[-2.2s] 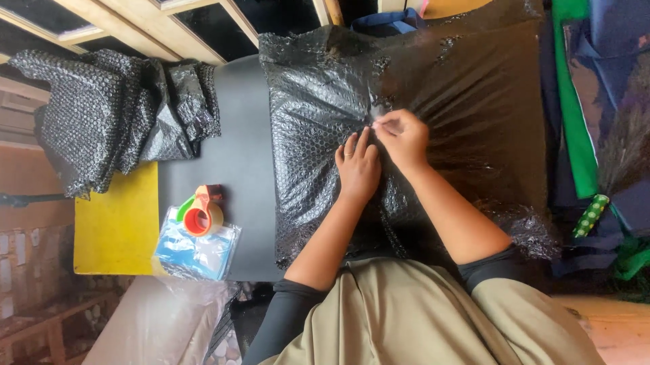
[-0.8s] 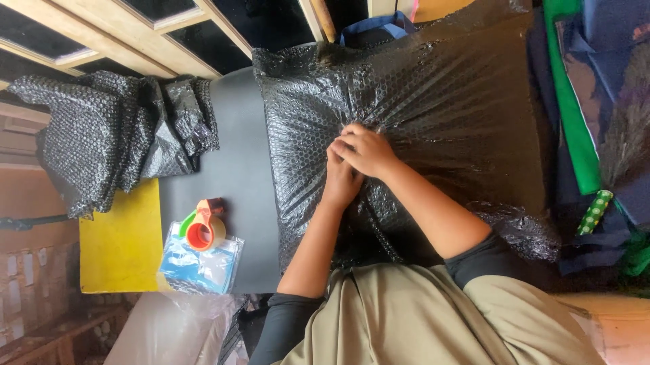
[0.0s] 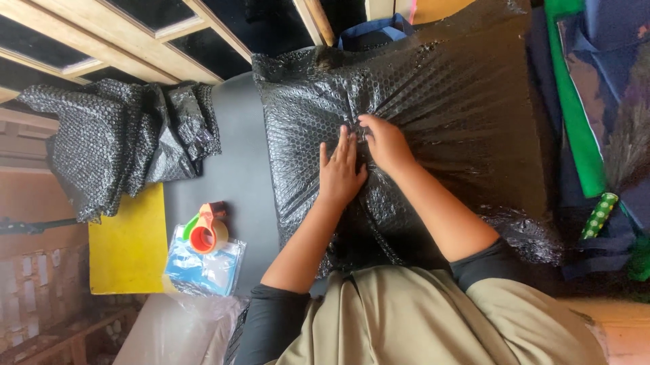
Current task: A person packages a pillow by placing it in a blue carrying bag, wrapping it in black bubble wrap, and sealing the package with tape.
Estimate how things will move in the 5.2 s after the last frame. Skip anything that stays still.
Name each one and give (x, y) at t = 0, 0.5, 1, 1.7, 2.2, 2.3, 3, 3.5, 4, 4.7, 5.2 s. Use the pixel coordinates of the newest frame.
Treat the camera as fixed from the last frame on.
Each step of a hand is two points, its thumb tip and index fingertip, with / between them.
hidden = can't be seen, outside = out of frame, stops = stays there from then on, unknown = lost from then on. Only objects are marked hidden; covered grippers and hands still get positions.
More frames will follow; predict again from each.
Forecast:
black bubble-wrapped pillow package: (404, 149) (404, 149) (401, 153) (346, 152) (353, 163) (353, 163) (344, 173) stops
orange and green tape dispenser: (207, 231) (207, 231) (207, 231) (207, 231) (207, 231) (207, 231) (206, 227) (203, 237) (316, 305) (358, 313) (336, 284)
left hand: (363, 164)/(354, 133) (367, 160)/(353, 138) (304, 246)/(276, 226) (273, 236)/(243, 222) (260, 251)/(253, 237) (260, 252)/(253, 237) (223, 243)/(178, 221) (217, 252)/(191, 237) (315, 344)/(299, 280) (359, 349)/(340, 287) (330, 300)/(326, 302)
right hand: (367, 136)/(359, 117) (366, 134)/(357, 107) (529, 197)/(543, 176) (453, 203)/(491, 180) (324, 239)/(321, 235) (327, 242)/(318, 222) (333, 298)/(332, 290) (356, 238)/(355, 226) (358, 290)/(369, 280) (374, 323)/(381, 326) (358, 284)/(366, 285)

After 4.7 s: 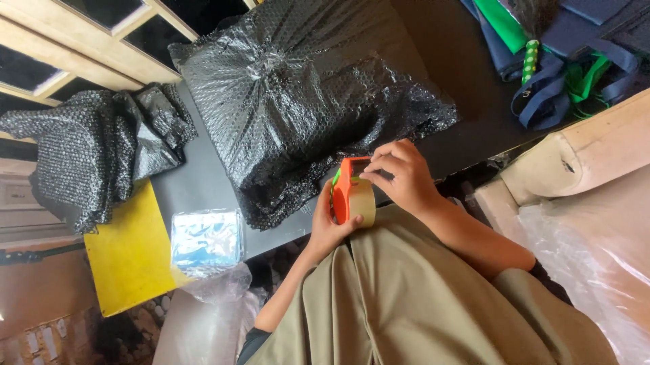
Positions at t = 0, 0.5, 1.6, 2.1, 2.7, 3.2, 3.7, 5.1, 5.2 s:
orange and green tape dispenser: (352, 193) (329, 189) (353, 194) (378, 200) (410, 220) (427, 220) (400, 222) (329, 226) (327, 227)
strip of clear tape: hidden hidden hidden (426, 179) (435, 192) (444, 211) (467, 172) (466, 164) (466, 164)
left hand: (361, 216)/(331, 179) (327, 201)/(325, 209) (353, 222)/(339, 219) (372, 227)/(367, 214) (402, 245)/(390, 244) (432, 247)/(422, 246) (403, 243)/(395, 250) (334, 247)/(318, 254) (328, 249)/(315, 255)
right hand: (362, 173)/(368, 169) (346, 170)/(352, 169) (379, 188)/(387, 186) (444, 166)/(453, 165) (438, 176)/(448, 177) (447, 199)/(457, 197) (462, 165)/(461, 160) (348, 222)/(355, 221) (340, 228)/(351, 222)

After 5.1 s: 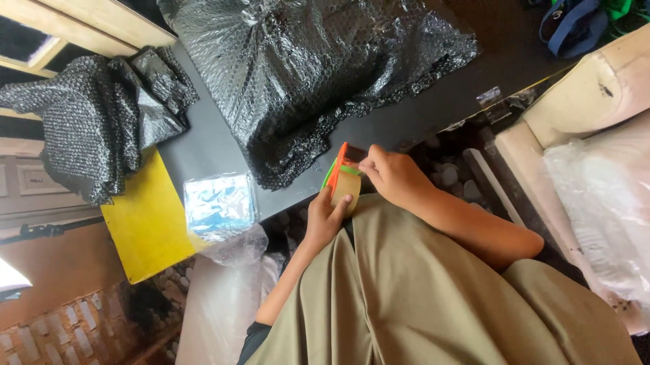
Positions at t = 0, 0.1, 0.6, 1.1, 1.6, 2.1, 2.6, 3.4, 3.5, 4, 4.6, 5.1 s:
orange and green tape dispenser: (344, 178) (342, 180) (348, 183) (369, 182) (383, 178) (394, 168) (397, 165) (350, 175) (346, 177) (330, 188) (336, 195) (347, 188)
strip of clear tape: hidden hidden (372, 177) (400, 144) (405, 150) (425, 163) (470, 130) (463, 117) stops
left hand: (350, 200)/(335, 208) (344, 201)/(331, 210) (345, 207)/(336, 206) (362, 211)/(357, 204) (380, 210)/(369, 203) (393, 203)/(381, 199) (394, 193)/(384, 191) (369, 204)/(352, 199) (363, 206)/(347, 202) (341, 213)/(325, 214) (330, 221)/(320, 219) (338, 218)/(333, 215)
right hand: (364, 170)/(372, 168) (356, 175)/(368, 168) (381, 169)/(394, 169) (409, 131)/(420, 135) (403, 137)/(412, 142) (424, 157)/(433, 163) (460, 121)/(462, 116) (364, 151)/(365, 138) (360, 151)/(362, 146) (339, 175)/(348, 165) (385, 141)/(402, 141) (376, 134)/(390, 136)

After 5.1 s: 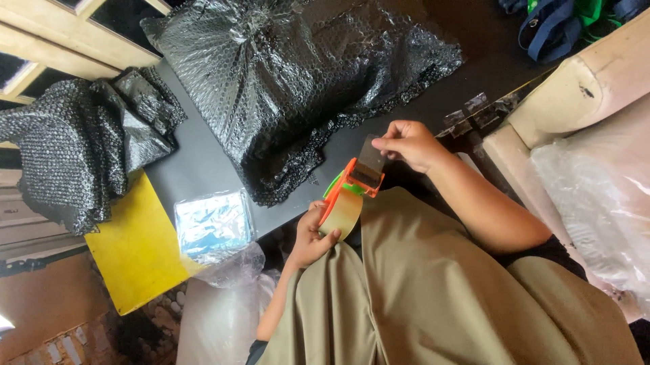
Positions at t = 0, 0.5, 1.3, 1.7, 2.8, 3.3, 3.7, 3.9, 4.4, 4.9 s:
orange and green tape dispenser: (348, 198) (363, 189) (362, 181) (355, 187) (338, 204) (358, 199) (370, 198) (371, 197) (377, 205) (367, 205)
strip of clear tape: (373, 153) (390, 169) (436, 142) (435, 141) stops
strip of clear tape: hidden hidden hidden hidden hidden (386, 176) (413, 150) (397, 149) (403, 184) (404, 158)
left hand: (342, 229)/(335, 226) (360, 219)/(348, 216) (360, 213)/(348, 211) (351, 214)/(341, 217) (339, 238)/(321, 235) (360, 236)/(344, 230) (370, 229)/(353, 225) (372, 223)/(357, 228) (385, 235)/(364, 236) (359, 234)/(348, 235)
right hand: (373, 143)/(387, 144) (379, 166)/(388, 167) (426, 139)/(433, 133) (415, 125)/(420, 110) (360, 190)/(371, 188) (394, 169)/(404, 169) (427, 134)/(442, 135) (405, 135)/(416, 137) (394, 188)/(399, 180) (405, 157)/(411, 149)

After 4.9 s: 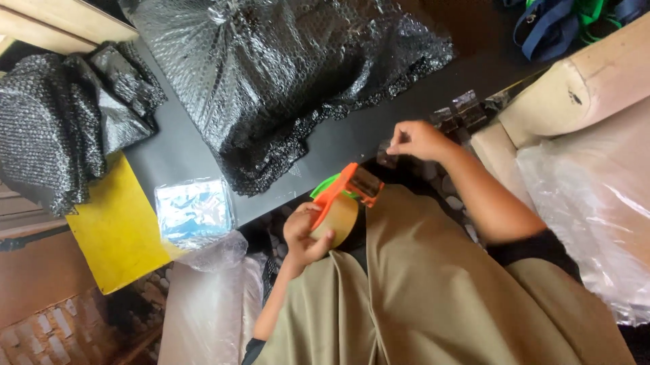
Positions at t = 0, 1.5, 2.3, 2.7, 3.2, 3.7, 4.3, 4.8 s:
orange and green tape dispenser: (342, 203) (311, 193) (315, 201) (322, 208) (329, 217) (318, 224) (291, 238) (274, 230)
strip of clear tape: hidden hidden (329, 189) (360, 167) (358, 177) (358, 197) (371, 163) (351, 166)
left hand: (332, 232)/(323, 232) (321, 217)/(302, 225) (319, 231)/(304, 224) (316, 234)/(305, 233) (321, 242)/(311, 242) (315, 254)/(301, 258) (284, 263)/(278, 266) (277, 256)/(265, 255)
right hand: (388, 153)/(396, 144) (333, 173)/(338, 173) (339, 185)/(347, 185) (375, 157)/(387, 157) (358, 164)/(373, 168) (355, 199)/(367, 195) (369, 154)/(369, 151) (286, 210)/(286, 195)

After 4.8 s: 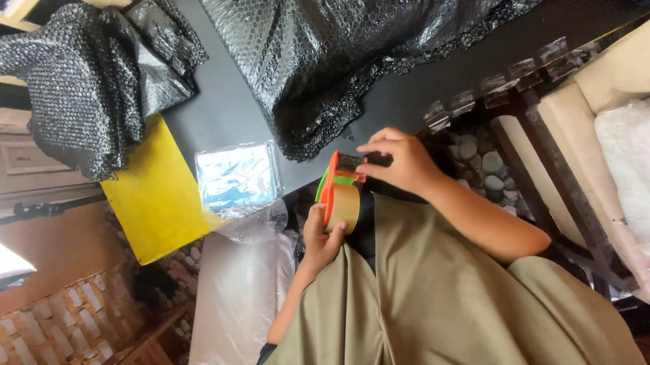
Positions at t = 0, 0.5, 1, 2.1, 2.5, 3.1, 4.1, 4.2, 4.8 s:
black bubble-wrapped pillow package: (340, 22) (340, 22) (340, 22) (340, 22) (340, 22) (340, 22) outside stops
orange and green tape dispenser: (341, 192) (342, 194) (357, 197) (350, 206) (313, 191) (232, 166) (237, 160) stops
strip of clear tape: hidden hidden (376, 174) (374, 175) (381, 169) (418, 127) stops
left hand: (346, 219)/(331, 218) (347, 217)/(329, 222) (361, 228)/(340, 224) (347, 235)/(333, 238) (325, 205)/(303, 209) (259, 173)/(248, 179) (390, 89)/(372, 58) (388, 86)/(371, 60) (367, 71)/(369, 68)
right hand: (359, 167)/(359, 151) (357, 180)/(364, 178) (375, 175)/(387, 173) (361, 175)/(371, 179) (383, 164)/(386, 160) (418, 127)/(421, 121) (408, 70)/(402, 50) (408, 57)/(413, 54) (414, 31)/(414, 36)

